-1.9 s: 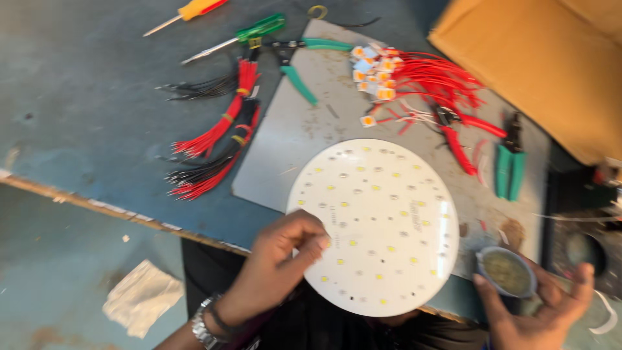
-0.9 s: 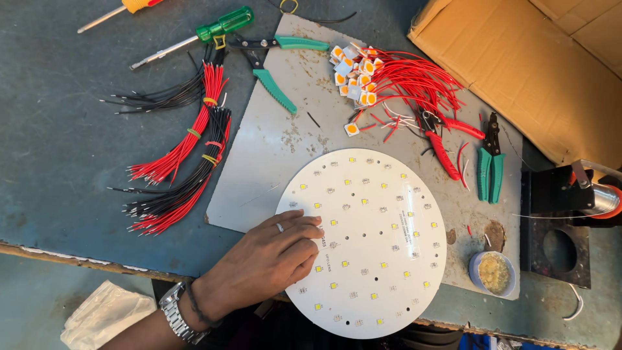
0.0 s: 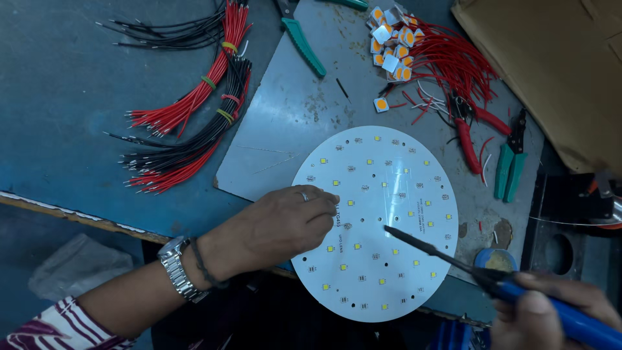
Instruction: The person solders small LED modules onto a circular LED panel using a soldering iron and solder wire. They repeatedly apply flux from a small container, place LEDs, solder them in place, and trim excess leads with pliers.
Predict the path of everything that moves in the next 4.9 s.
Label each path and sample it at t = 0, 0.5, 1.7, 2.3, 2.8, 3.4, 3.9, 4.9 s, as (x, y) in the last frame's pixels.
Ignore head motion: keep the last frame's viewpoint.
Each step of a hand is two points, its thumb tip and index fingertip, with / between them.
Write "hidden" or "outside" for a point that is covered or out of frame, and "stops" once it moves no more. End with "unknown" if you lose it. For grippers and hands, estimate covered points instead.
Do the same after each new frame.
blue soldering iron: (515, 293) (460, 284) (458, 278) (439, 291) (580, 295) outside outside (568, 113)
right hand: (526, 284)/(529, 285) (453, 274)/(463, 274) (451, 269)/(461, 266) (427, 280)/(439, 278) (604, 293)/(586, 292) outside outside (546, 145)/(554, 115)

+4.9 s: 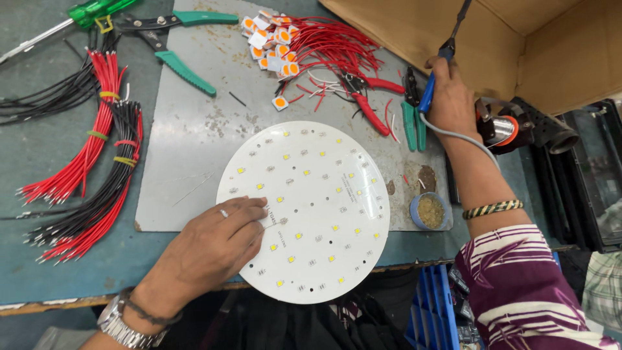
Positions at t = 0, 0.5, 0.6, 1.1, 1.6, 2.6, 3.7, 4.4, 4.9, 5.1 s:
blue soldering iron: (442, 60) (480, 95) (449, 108) (550, 220) (496, 227) (501, 222) (513, 229) (379, 245) (386, 247) (386, 245)
right hand: (437, 92)/(432, 65) (444, 144)/(472, 106) (425, 156)/(437, 114) (564, 223)/(547, 208) (497, 216)/(490, 213) (504, 210)/(496, 210) (526, 222)/(507, 218) (385, 236)/(385, 231) (395, 240)/(396, 233) (392, 236)/(395, 230)

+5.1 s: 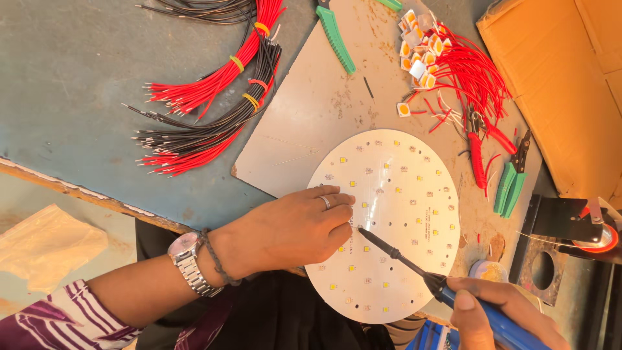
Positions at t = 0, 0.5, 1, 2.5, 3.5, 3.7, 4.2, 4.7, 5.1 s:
blue soldering iron: (460, 302) (459, 300) (462, 306) outside stops
red-handled cutting pliers: (481, 135) (481, 135) (481, 135) (481, 135) (547, 212) (428, 249) (402, 245) (397, 244) (397, 244)
right hand: (461, 294)/(461, 288) (459, 293)/(459, 285) (461, 297)/(463, 291) (566, 268)/(568, 239) (528, 227)/(552, 182) (435, 270)/(429, 224) (407, 264)/(393, 219) stops

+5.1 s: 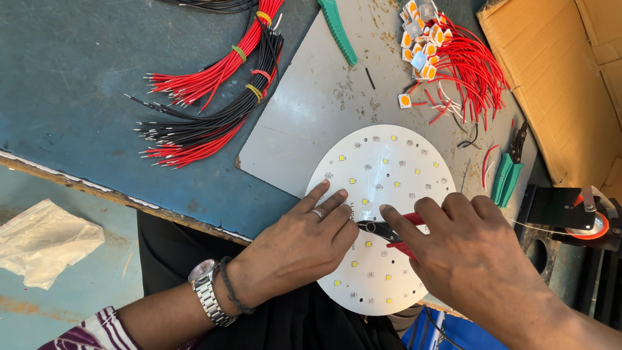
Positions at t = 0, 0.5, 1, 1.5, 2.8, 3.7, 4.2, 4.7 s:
small blue flux container: (486, 268) (486, 268) (486, 268) (486, 268) (488, 314) (491, 276) stops
red-handled cutting pliers: (399, 233) (400, 234) (470, 157) (487, 141) stops
short piece of thin silver wire: hidden hidden hidden hidden hidden (307, 219) (321, 269) (333, 268)
left hand: (339, 241)/(342, 226) (338, 243)/(342, 226) (335, 236)/(340, 226) (345, 231)/(343, 225) (436, 316)/(440, 316) (298, 231)/(294, 227) (310, 274)/(307, 270) (320, 272)/(318, 266)
right hand: (410, 249)/(393, 210) (412, 250)/(396, 211) (456, 183)/(469, 136) (513, 206)/(545, 159) (425, 300)/(548, 324) (456, 268)/(487, 265) unknown

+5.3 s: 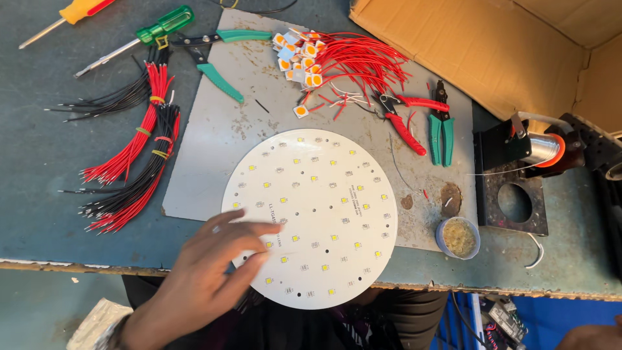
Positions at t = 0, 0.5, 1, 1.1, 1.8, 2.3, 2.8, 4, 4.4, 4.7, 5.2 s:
blue soldering iron: hidden (519, 314) (496, 293) (483, 288) (456, 270) (445, 262) (441, 257) (429, 246) (444, 242) (432, 244) (419, 240)
short piece of thin silver wire: (314, 241) (344, 214) (340, 217) (339, 217) (336, 221) stops
left hand: (263, 257)/(264, 251) (331, 219)/(328, 216) (329, 222)/(325, 222) (330, 221)/(326, 222) (327, 224)/(321, 226) (324, 228)/(320, 230) stops
right hand: (614, 285)/(590, 281) (529, 288)/(505, 292) (502, 302)/(502, 286) (493, 298)/(491, 280) (466, 274)/(466, 267) (451, 264)/(454, 259) (443, 262)/(449, 255) (434, 250)/(438, 244) (451, 244)/(454, 237) (439, 248)/(444, 243) (423, 245)/(427, 239)

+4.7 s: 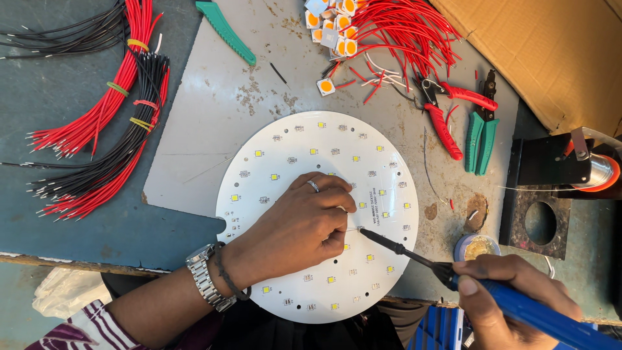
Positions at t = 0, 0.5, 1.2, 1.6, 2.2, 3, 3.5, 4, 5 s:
right hand: (467, 277)/(471, 270) (452, 274)/(455, 266) (478, 278)/(485, 263) (454, 272)/(462, 263) (464, 281)/(468, 272) (454, 275)/(462, 262) (463, 275)/(470, 265) (451, 272)/(459, 265) (464, 272)/(465, 259)

